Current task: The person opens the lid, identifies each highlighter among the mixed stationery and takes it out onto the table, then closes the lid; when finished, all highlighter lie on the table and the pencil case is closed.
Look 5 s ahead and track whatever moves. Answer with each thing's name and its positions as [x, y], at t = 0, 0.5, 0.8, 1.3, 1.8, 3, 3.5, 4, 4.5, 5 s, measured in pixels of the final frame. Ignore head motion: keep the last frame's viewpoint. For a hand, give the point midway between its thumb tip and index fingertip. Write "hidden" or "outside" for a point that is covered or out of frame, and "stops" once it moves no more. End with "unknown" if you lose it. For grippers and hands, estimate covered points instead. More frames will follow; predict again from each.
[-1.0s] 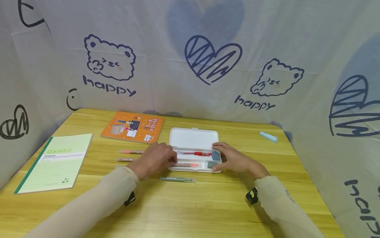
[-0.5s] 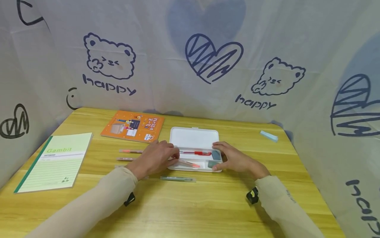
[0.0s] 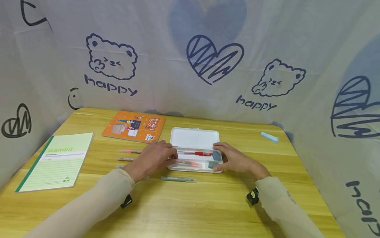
orange highlighter: [185, 163] [184, 178] [181, 187] [179, 189] stops
left hand: [176, 158] [173, 175] [170, 183] [168, 184] [168, 185] [173, 161] [176, 154] [176, 150] [177, 143] [176, 140]

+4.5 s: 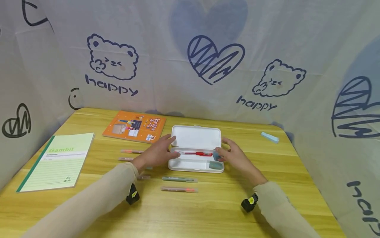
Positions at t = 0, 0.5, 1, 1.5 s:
left hand: [178, 143] [177, 140] [171, 136] [174, 152]
right hand: [216, 141] [219, 141] [221, 139] [219, 149]

